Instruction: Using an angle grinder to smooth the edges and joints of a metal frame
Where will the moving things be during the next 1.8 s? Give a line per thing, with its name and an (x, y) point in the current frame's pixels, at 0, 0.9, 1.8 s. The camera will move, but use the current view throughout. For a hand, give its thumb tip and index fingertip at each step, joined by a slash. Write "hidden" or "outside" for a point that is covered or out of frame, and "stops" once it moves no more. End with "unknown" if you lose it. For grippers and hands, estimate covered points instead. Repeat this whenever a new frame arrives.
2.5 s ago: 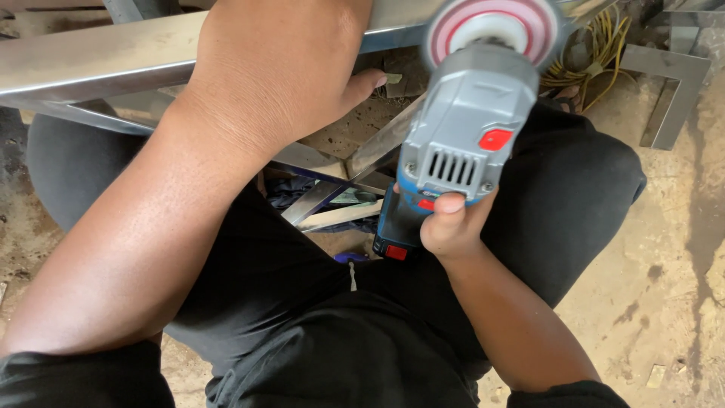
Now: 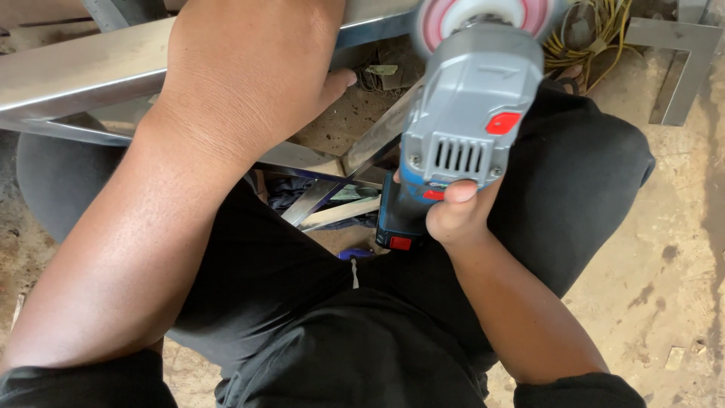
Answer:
blue and grey cordless angle grinder: (467, 119) (487, 118) (505, 116)
right hand: (458, 189)/(415, 148) (478, 186)/(437, 129) (495, 177)/(446, 123)

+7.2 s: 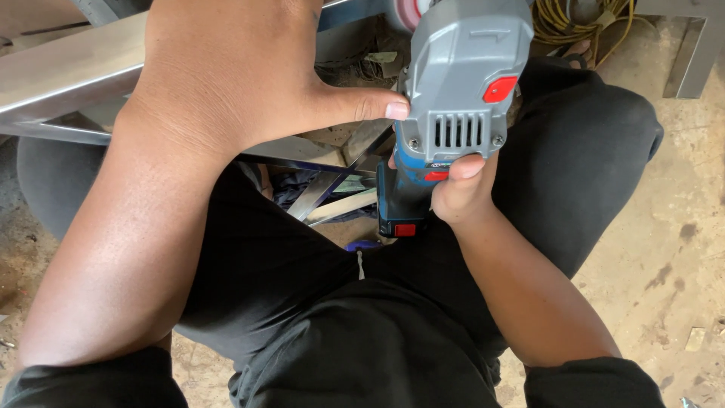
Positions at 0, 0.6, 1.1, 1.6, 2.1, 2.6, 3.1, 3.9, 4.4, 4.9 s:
blue and grey cordless angle grinder: (455, 102) (451, 105) (466, 95) (466, 92) (439, 110) (522, 111) (541, 145) (575, 105) (555, 90) (505, 70)
steel tube frame: hidden hidden (340, 157) (334, 156) (330, 159) (327, 152) (353, 132) (356, 127) (355, 116) (349, 113)
right hand: (468, 172)/(416, 109) (454, 174)/(418, 119) (449, 172)/(419, 120) (449, 172)/(420, 119) (430, 184)/(408, 128) (519, 184)/(471, 102) (582, 204)/(482, 145) (571, 175)/(496, 118) (538, 170)/(490, 97) (488, 141)/(482, 78)

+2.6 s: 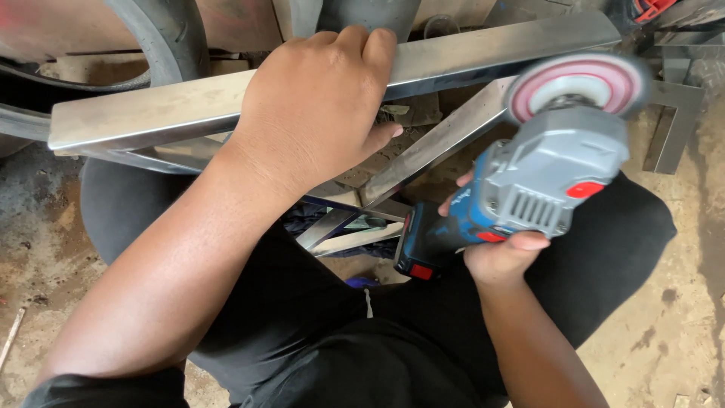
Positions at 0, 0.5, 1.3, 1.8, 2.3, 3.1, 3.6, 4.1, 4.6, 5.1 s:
blue and grey cordless angle grinder: (538, 181) (553, 211) (584, 183) (565, 167) (522, 145) (500, 142) (490, 140) (504, 137) (493, 135) (463, 147)
steel tube frame: (362, 197) (388, 182) (389, 177) (388, 168) (384, 165) (384, 167) (381, 167) (378, 167) (378, 167) (381, 172)
left hand: (393, 129)/(362, 69) (388, 106)/(371, 5) (373, 89)/(344, 66) (383, 93)/(348, 57) (382, 88)/(348, 53) (387, 88)/(353, 42) (386, 84)/(354, 41) (384, 84)/(351, 42) (383, 82)/(350, 43) (372, 82)/(349, 47)
right hand: (537, 244)/(491, 167) (590, 266)/(499, 204) (584, 242)/(514, 184) (552, 233)/(506, 164) (507, 203)/(500, 147) (498, 202)/(489, 144) (481, 200)/(478, 131) (486, 196)/(456, 156) (480, 194)/(470, 144) (456, 205)/(449, 154)

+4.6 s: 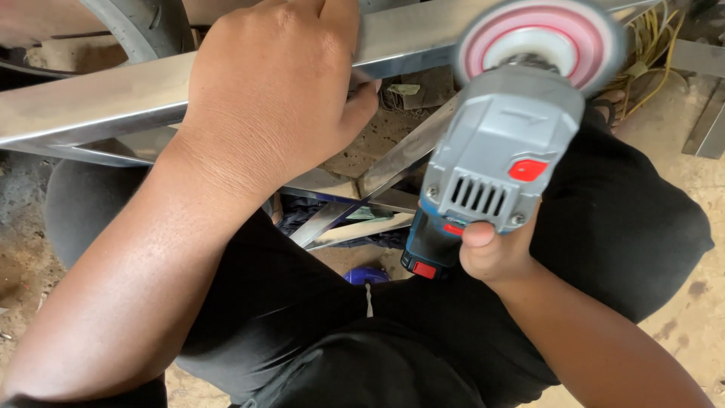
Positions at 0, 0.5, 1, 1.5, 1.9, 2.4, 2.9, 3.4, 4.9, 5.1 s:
blue and grey cordless angle grinder: (498, 156) (460, 170) (541, 171) (684, 240) (628, 269) (529, 239) (511, 230) (502, 230) (491, 221) (468, 220)
steel tube frame: (362, 187) (366, 191) (363, 191) (374, 206) (379, 209) (380, 200) stops
left hand: (368, 84)/(323, 39) (354, 85)/(322, 43) (359, 81)/(321, 31) (357, 109)/(321, 91) (339, 102)/(321, 108) (359, 115)/(316, 84) (340, 116)/(317, 91) (344, 122)/(320, 89) (329, 158)/(326, 90) (351, 213)/(364, 52)
right hand: (477, 234)/(472, 160) (448, 244)/(445, 173) (520, 255)/(474, 170) outside/(587, 213) outside/(545, 268) (576, 310)/(476, 224) (554, 299)/(458, 217) (521, 306)/(460, 225) (498, 296)/(451, 224) (470, 301)/(437, 253)

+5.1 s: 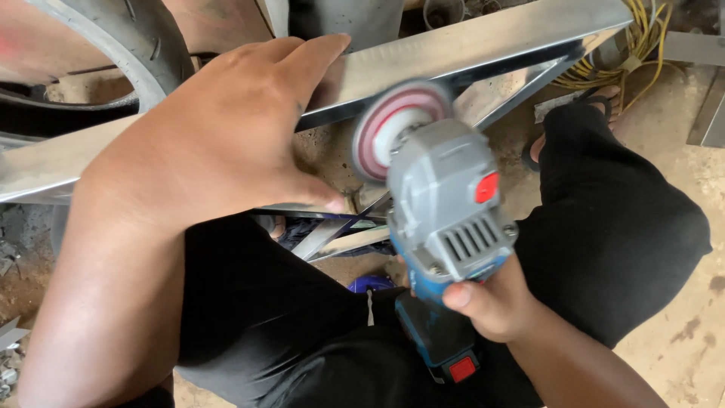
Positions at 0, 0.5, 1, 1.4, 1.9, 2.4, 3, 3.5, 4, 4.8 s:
blue and grey cordless angle grinder: (444, 215) (453, 216) (448, 216) (402, 227) (449, 218) (454, 216) (441, 229) (404, 253) (523, 224) (461, 178)
steel tube frame: (357, 202) (345, 204) (347, 205) (330, 207) (344, 210) (354, 212) (366, 228) (301, 217) (343, 222) (334, 219)
left hand: (333, 215)/(331, 64) (280, 146)/outside (255, 129)/outside (251, 124)/outside (248, 126)/outside (261, 138)/outside (269, 117)/(389, 8) (274, 34)/(344, 31) (306, 41)/(251, 110) (295, 37)/(233, 108)
right hand: (446, 293)/(419, 250) (454, 291)/(422, 230) (450, 289)/(427, 246) (410, 300)/(393, 242) (448, 289)/(416, 237) (456, 288)/(422, 249) (420, 329)/(421, 281) (423, 359)/(401, 317) (521, 312)/(465, 213) (440, 262)/(425, 200)

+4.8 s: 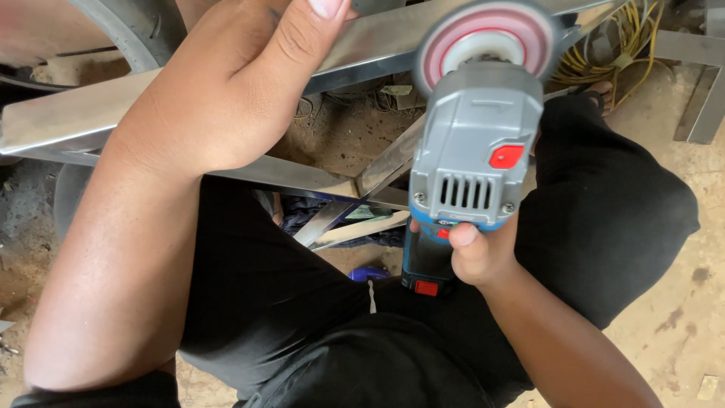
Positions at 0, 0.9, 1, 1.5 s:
blue and grey cordless angle grinder: (476, 153) (425, 159) (424, 159) (446, 152)
left hand: outside/(260, 69) (344, 15)/(255, 88) (342, 16)/(254, 92) (345, 20)/(259, 88)
right hand: (456, 234)/(437, 178) (427, 232)/(416, 162) (429, 234)/(419, 155) (459, 230)/(437, 143)

